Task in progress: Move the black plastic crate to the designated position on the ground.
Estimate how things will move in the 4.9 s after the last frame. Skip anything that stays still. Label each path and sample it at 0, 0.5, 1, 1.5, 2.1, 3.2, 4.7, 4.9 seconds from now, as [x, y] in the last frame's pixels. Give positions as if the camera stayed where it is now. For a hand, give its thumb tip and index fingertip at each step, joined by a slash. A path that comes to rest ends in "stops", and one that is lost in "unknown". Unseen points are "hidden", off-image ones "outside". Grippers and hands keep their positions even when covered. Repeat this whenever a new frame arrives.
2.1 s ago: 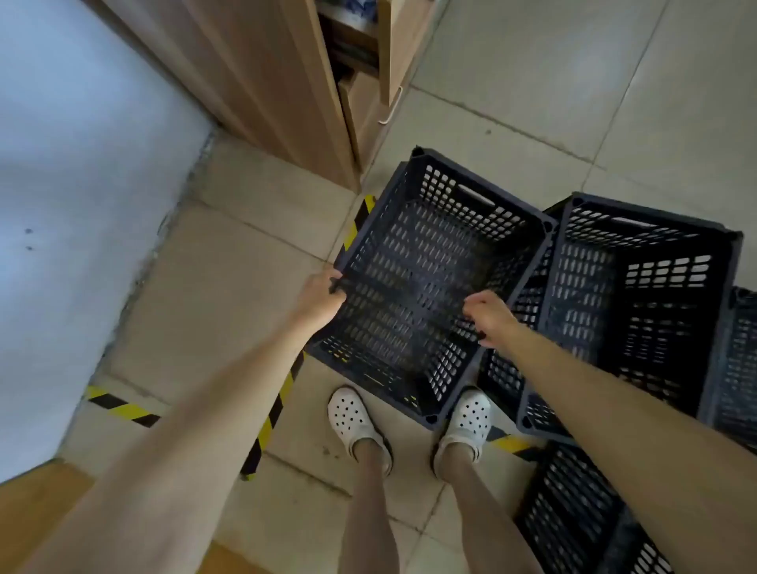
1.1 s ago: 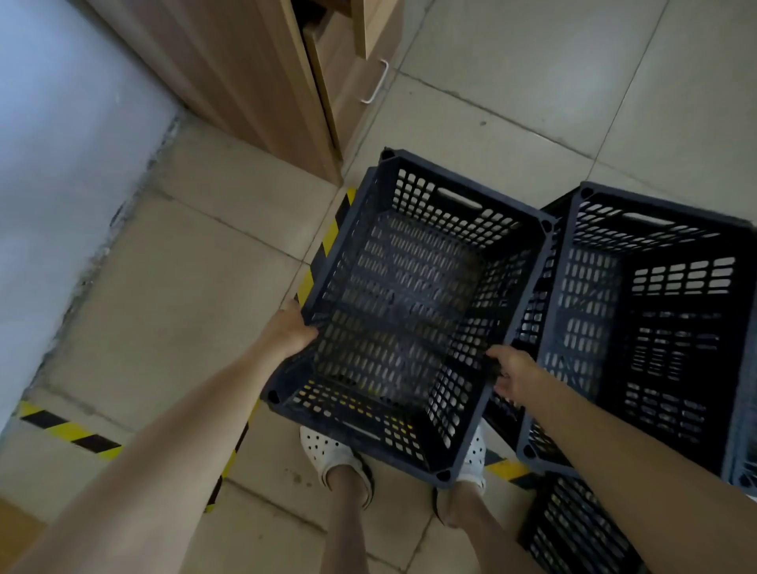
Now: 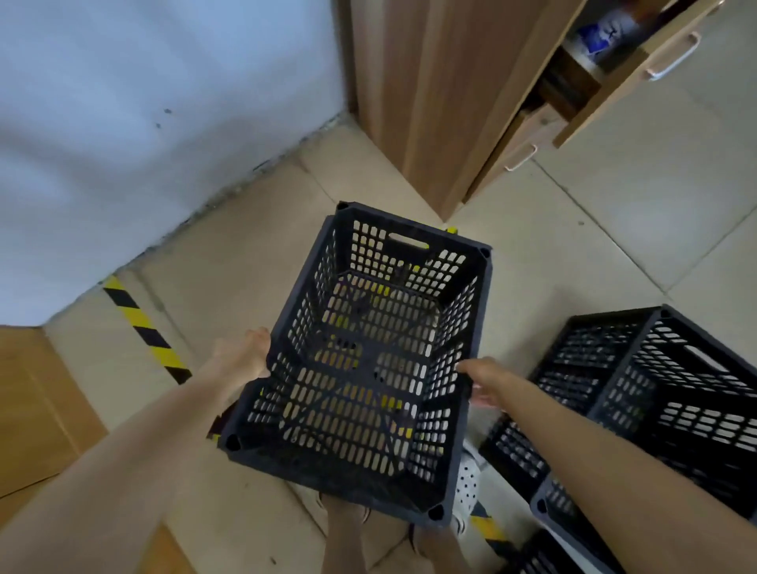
black plastic crate: [367, 361] [303, 332] [286, 293] [294, 250] [293, 246] [294, 249] [280, 216] [280, 216]
left hand: [269, 372]/[261, 348] [158, 347]/[152, 334] [175, 324]/[160, 335] [224, 251]/[214, 281] [303, 349]/[321, 329] [297, 334]/[324, 311] [306, 202]/[301, 198] [384, 224]/[372, 218]
right hand: [460, 373]/[458, 374] [347, 295]/[362, 294] [293, 221]/[295, 216] [317, 251]/[309, 226] [364, 299]/[338, 294] [346, 299]/[350, 309] [375, 241]/[372, 249] [438, 292]/[433, 296]

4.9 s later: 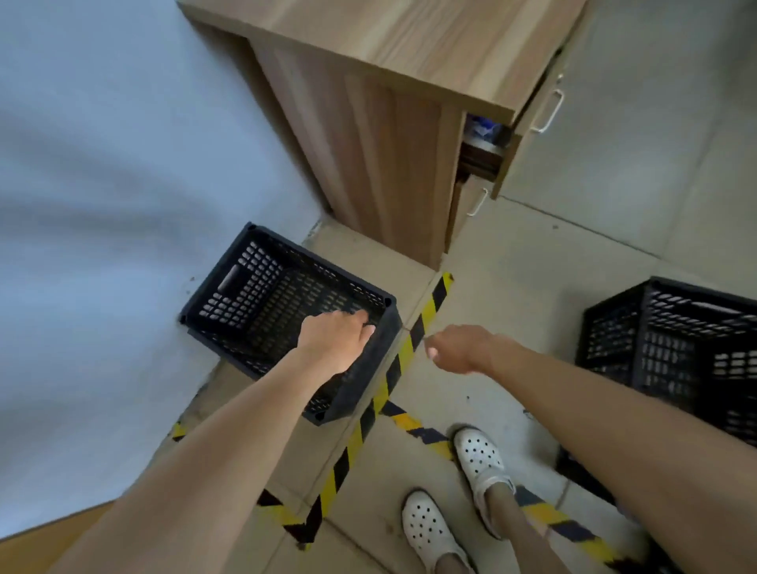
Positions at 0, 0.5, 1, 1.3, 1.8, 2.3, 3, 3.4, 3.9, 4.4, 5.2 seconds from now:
black plastic crate: [674, 379] [674, 379] [756, 422] [739, 417] [721, 406] [716, 410] [659, 389] [663, 413] [665, 505] [630, 511] [384, 492]
left hand: [374, 320]/[364, 315] [614, 391]/[601, 381] [689, 451]/[682, 425] [665, 463]/[664, 429] [669, 457]/[647, 434] [657, 411]/[639, 386] [634, 369]/[634, 346] [650, 347]/[647, 337] [556, 376]/[540, 381] [464, 404]/[440, 397] [137, 515]/[118, 534]
right hand: [437, 348]/[436, 352] [688, 449]/[675, 447] outside outside outside outside [645, 499]/[646, 501] [715, 508]/[725, 533] outside outside [510, 302]/[536, 295]

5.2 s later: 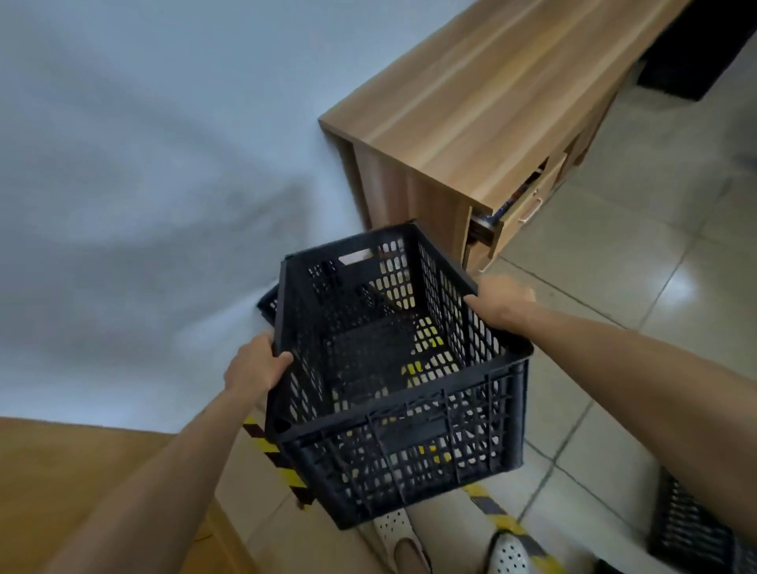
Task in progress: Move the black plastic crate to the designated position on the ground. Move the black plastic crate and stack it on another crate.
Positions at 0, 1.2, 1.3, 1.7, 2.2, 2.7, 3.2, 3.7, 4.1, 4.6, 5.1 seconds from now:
black plastic crate: [396, 367] [312, 286] [314, 282] [320, 273] [325, 277] [315, 273] [312, 281] [310, 274] [325, 225] stops
left hand: [288, 352]/[279, 358] [260, 333]/[255, 333] [266, 331]/[256, 330] [282, 328]/[277, 333] [282, 328]/[276, 330] [282, 323]/[274, 322] [281, 331]/[267, 332] [302, 307]/[293, 296] [369, 219]/[371, 205] [570, 125]/[579, 119] outside
right hand: [467, 294]/[483, 297] [363, 258]/[375, 262] [363, 253]/[374, 256] [364, 241]/[373, 242] [373, 249]/[383, 254] [366, 245]/[376, 237] [373, 259]/[377, 243] [382, 271]/[374, 254] [399, 213]/[399, 218] [715, 93]/[703, 112] outside

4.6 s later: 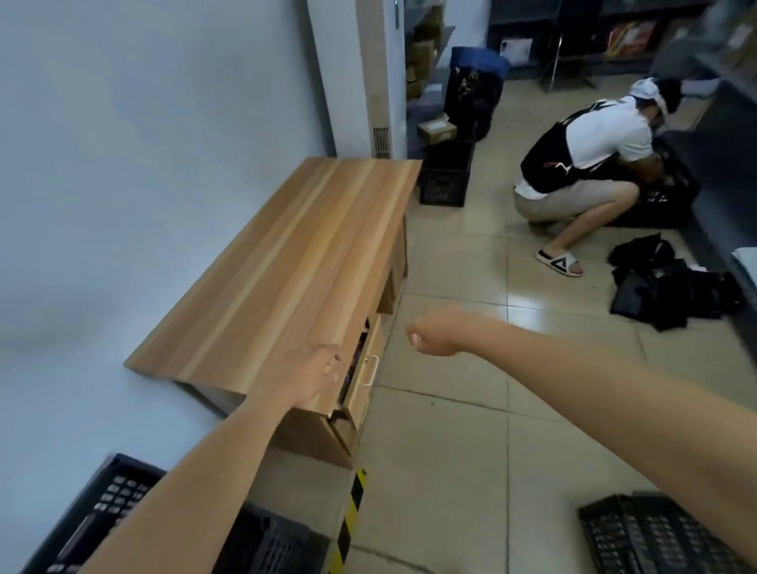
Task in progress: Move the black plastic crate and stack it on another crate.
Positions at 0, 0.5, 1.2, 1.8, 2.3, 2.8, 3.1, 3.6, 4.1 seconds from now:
left hand: [334, 374]/[342, 360] [515, 283]/[517, 272] [625, 228]/[626, 228] outside outside outside outside outside outside
right hand: [415, 336]/[419, 341] [618, 272]/[608, 277] [721, 234]/[712, 242] outside outside outside outside outside outside

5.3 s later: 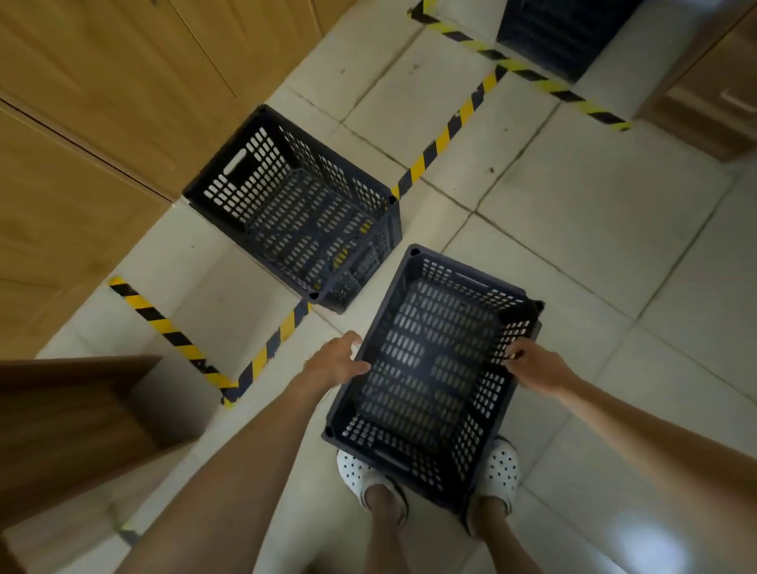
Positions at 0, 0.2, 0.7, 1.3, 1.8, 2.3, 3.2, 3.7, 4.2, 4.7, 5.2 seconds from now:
black plastic crate: [432, 376] [437, 374] [434, 378] [442, 356] [527, 278] hidden hidden outside outside outside outside
left hand: [370, 364]/[359, 344] [382, 362]/[369, 339] [380, 369]/[359, 349] [382, 313]/[366, 312] [445, 181]/[429, 177] unknown
right hand: [511, 361]/[510, 362] [511, 372]/[520, 360] [492, 386]/[514, 384] [517, 359]/[544, 367] [688, 280]/[709, 281] unknown

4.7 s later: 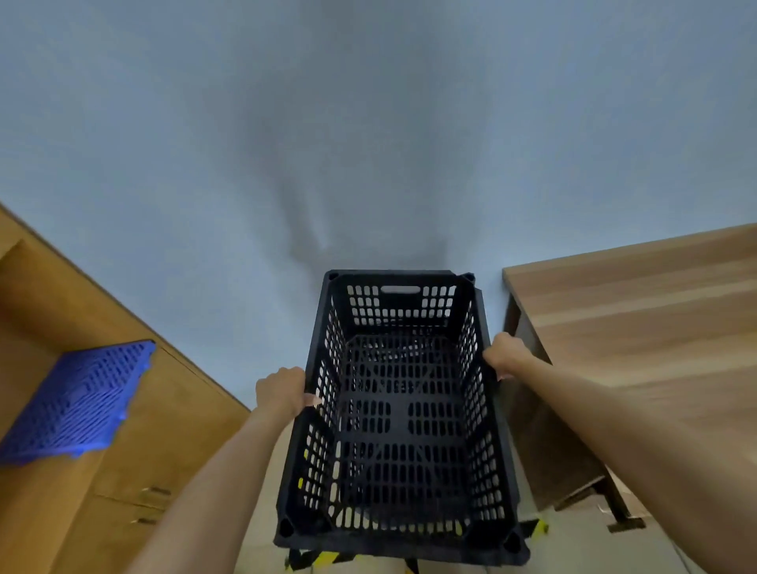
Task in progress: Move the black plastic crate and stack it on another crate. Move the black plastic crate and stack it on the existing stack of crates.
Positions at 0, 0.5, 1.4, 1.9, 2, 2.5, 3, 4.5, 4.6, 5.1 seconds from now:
black plastic crate: [400, 414] [394, 364] [389, 370] [383, 373] [383, 377] [388, 380] [399, 384] hidden hidden hidden
left hand: [316, 394]/[295, 390] [317, 360]/[298, 356] [315, 371]/[300, 357] [341, 443]/[337, 429] [342, 446]/[331, 455] [369, 487]/[331, 482] [377, 483]/[349, 479] outside outside unknown
right hand: [490, 351]/[495, 361] [459, 314]/[463, 305] [465, 335]/[468, 324] [369, 452]/[396, 451] [366, 468]/[393, 455] [433, 464]/[415, 448] [431, 481]/[422, 455] outside outside unknown

